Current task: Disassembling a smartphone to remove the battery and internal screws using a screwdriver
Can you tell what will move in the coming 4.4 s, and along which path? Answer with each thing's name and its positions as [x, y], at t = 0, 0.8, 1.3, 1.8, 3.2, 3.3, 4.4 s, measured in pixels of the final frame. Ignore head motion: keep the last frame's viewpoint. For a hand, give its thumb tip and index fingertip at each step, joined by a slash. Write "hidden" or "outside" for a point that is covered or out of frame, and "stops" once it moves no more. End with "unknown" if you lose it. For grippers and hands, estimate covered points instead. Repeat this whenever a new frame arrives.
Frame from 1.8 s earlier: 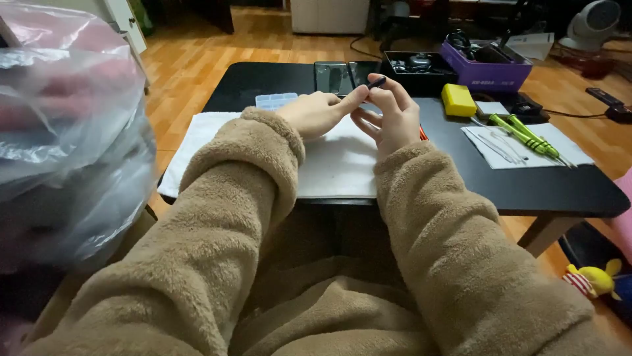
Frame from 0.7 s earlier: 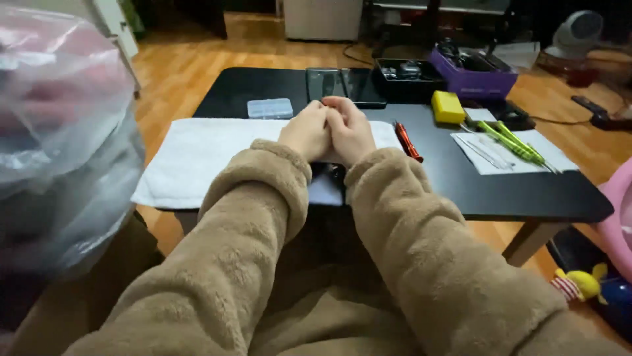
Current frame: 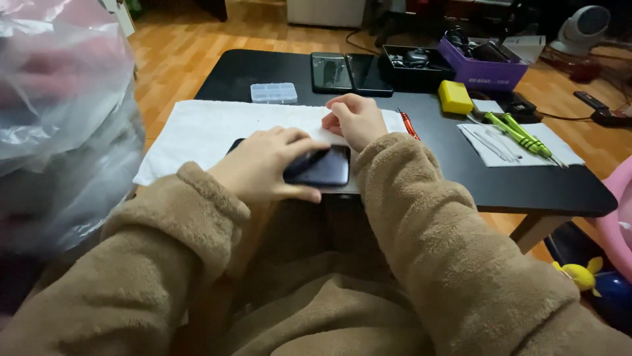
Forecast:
smartphone body with battery: [301, 164] [327, 101] [330, 98] [326, 100] [325, 95] stops
left hand: [323, 202]/[325, 148] [340, 114]/[333, 94] [347, 110]/[342, 92] [334, 107]/[311, 101] [328, 100]/[313, 102] [329, 102]/[313, 103] [327, 98]/[313, 97]
right hand: [334, 108]/[326, 106] [338, 116]/[338, 80] [338, 107]/[342, 76] [343, 102]/[350, 73] [349, 92]/[359, 67] [349, 92]/[358, 68] [357, 83]/[354, 65]

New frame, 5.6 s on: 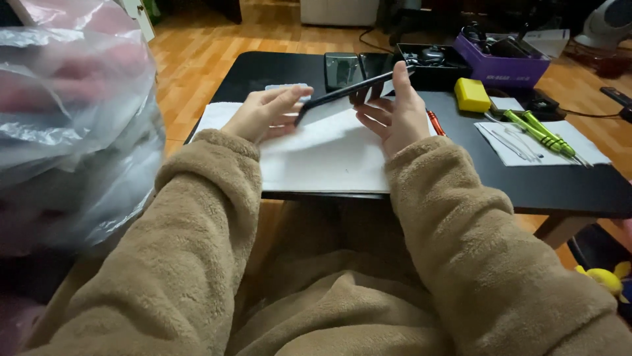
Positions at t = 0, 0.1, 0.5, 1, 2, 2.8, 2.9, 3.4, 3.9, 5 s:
smartphone body with battery: [351, 92] [347, 100] [352, 103] [341, 106] [358, 76] [357, 85] [358, 85] [363, 90] [347, 105] [347, 114]
left hand: [302, 89]/[313, 91] [308, 103]/[327, 102] [334, 124]/[349, 108] [315, 126]/[332, 124] [324, 123]/[347, 87] [322, 123]/[349, 84] [323, 123]/[351, 86] [329, 121]/[340, 99] [327, 105]/[337, 102] [334, 108]/[331, 115]
right hand: [402, 62]/[386, 76] [399, 63]/[382, 81] [376, 66]/[378, 74] [344, 94]/[395, 79] [325, 110]/[383, 64] [312, 114]/[387, 68] [315, 114]/[388, 72] [340, 101]/[350, 90] [350, 100]/[341, 98] [358, 109]/[352, 103]

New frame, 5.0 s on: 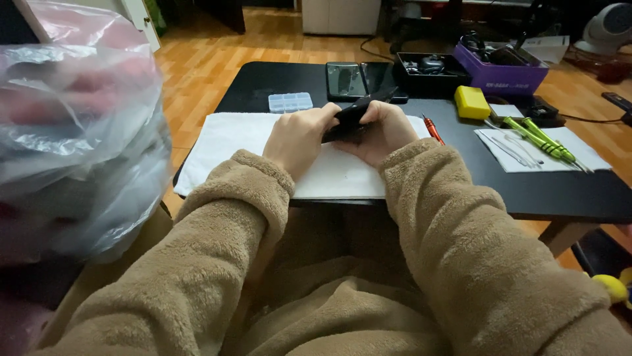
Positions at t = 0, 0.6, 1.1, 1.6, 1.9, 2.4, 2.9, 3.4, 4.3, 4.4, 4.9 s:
smartphone body with battery: [350, 123] [353, 124] [346, 131] [348, 130] [355, 125] [345, 133] [349, 137] [348, 135] [336, 147] stops
left hand: [337, 117]/[333, 123] [341, 126]/[349, 111] [333, 113]/[335, 114] [338, 117]/[336, 114] [345, 126]/[345, 110] [334, 121]/[338, 111] [329, 119]/[333, 113] [326, 118]/[330, 112] [347, 123]/[330, 99] [357, 110]/[324, 91] [375, 107]/[345, 112]
right hand: [360, 117]/[354, 112] [360, 119]/[351, 114] [358, 120]/[336, 109] [358, 117]/[343, 110] [359, 113]/[351, 110] [353, 121]/[343, 113] [352, 122]/[346, 115] [352, 122]/[348, 113] [341, 131]/[336, 99] [331, 132]/[334, 101] [338, 125]/[348, 89]

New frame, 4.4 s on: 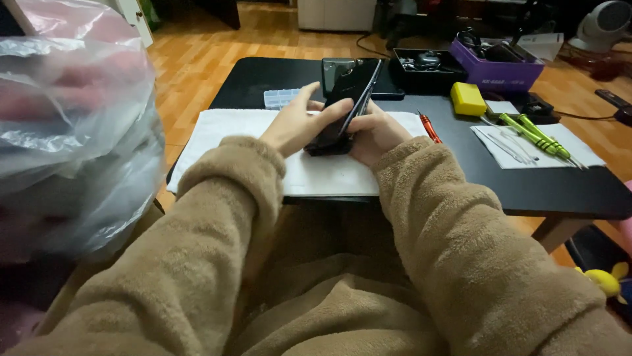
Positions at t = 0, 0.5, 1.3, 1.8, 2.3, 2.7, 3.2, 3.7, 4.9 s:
smartphone body with battery: [330, 145] [334, 147] [338, 145] [320, 130] [321, 88] [305, 75] [321, 114] [310, 116] [303, 133]
dark phone back cover: [349, 99] [355, 93] [342, 85] [322, 81] [332, 86] [316, 73] [335, 108] [342, 111] [351, 98]
left hand: [353, 108]/[320, 88] [371, 105]/[341, 110] [366, 101]/[323, 83] [306, 69]/[321, 57] [315, 50]/[310, 29] [295, 37]/[279, 27] [329, 81]/[305, 68] [321, 94]/[324, 91] [302, 91]/[282, 93]
right hand: [327, 130]/[330, 98] [334, 123]/[344, 87] [338, 116]/[369, 80] [342, 118]/[345, 74] [333, 115]/[331, 75] [328, 127]/[336, 67] [328, 104]/[316, 78] [342, 106]/[336, 77] [354, 111]/[356, 85]

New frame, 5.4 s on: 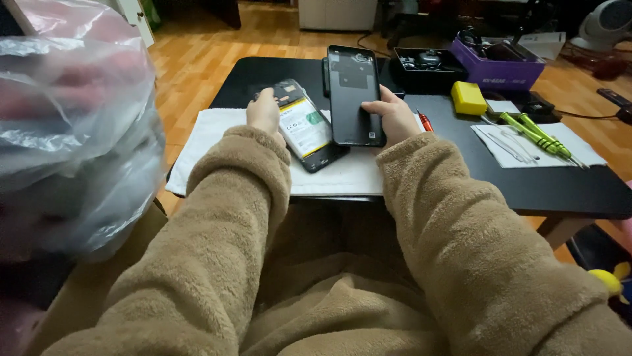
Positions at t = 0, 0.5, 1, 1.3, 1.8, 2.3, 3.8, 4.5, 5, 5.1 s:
smartphone body with battery: [304, 127] [308, 124] [321, 133] [327, 141] [327, 141] [327, 141] [327, 141] [327, 141] [333, 136] [334, 136]
dark phone back cover: [354, 96] [357, 98] [369, 89] [369, 90] [253, 59] [247, 88] [244, 75] stops
left hand: [278, 84]/[275, 94] [260, 89]/[279, 94] [277, 109]/[291, 104] [331, 105]/[321, 117] [229, 77]/[224, 73] [247, 104]/[251, 105] [256, 100]/[246, 92] [263, 108]/[260, 92] [270, 121]/[287, 118] [286, 124]/[292, 118]
right hand: [361, 105]/[366, 79] [361, 109]/[363, 72] [382, 91]/[387, 74] [383, 90]/[387, 73] [401, 69]/[389, 71] [385, 79]/[373, 73] [371, 96]/[361, 85] [335, 158]/[343, 108] [351, 158]/[359, 105] [350, 159]/[358, 108]

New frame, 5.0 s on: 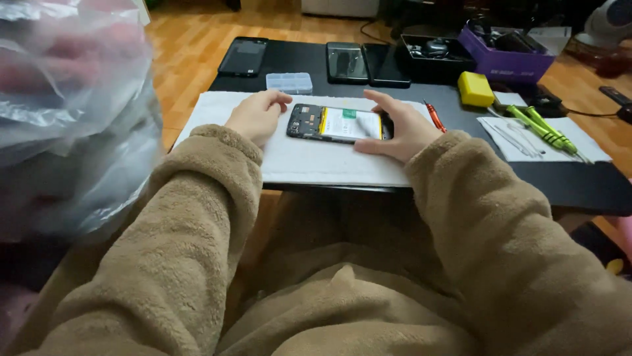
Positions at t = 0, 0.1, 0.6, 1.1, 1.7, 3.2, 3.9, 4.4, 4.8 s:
smartphone body with battery: [339, 125] [339, 125] [347, 127] [344, 122] [339, 114] [326, 122] stops
red screwdriver: [434, 117] [434, 117] [430, 111] [437, 109] [407, 94] hidden hidden hidden hidden
left hand: [273, 107]/[291, 105] [290, 111]/[295, 105] [331, 154]/[300, 102] [324, 155]/[294, 106] [322, 149]/[293, 97] [328, 136]/[310, 103] stops
right hand: [356, 148]/[366, 94] [355, 150]/[365, 96] [422, 125]/[425, 103] [447, 109]/[419, 90] [404, 108]/[408, 66] [340, 116]/[333, 111] [341, 105]/[338, 100] [344, 99]/[341, 102] [343, 98]/[343, 104]

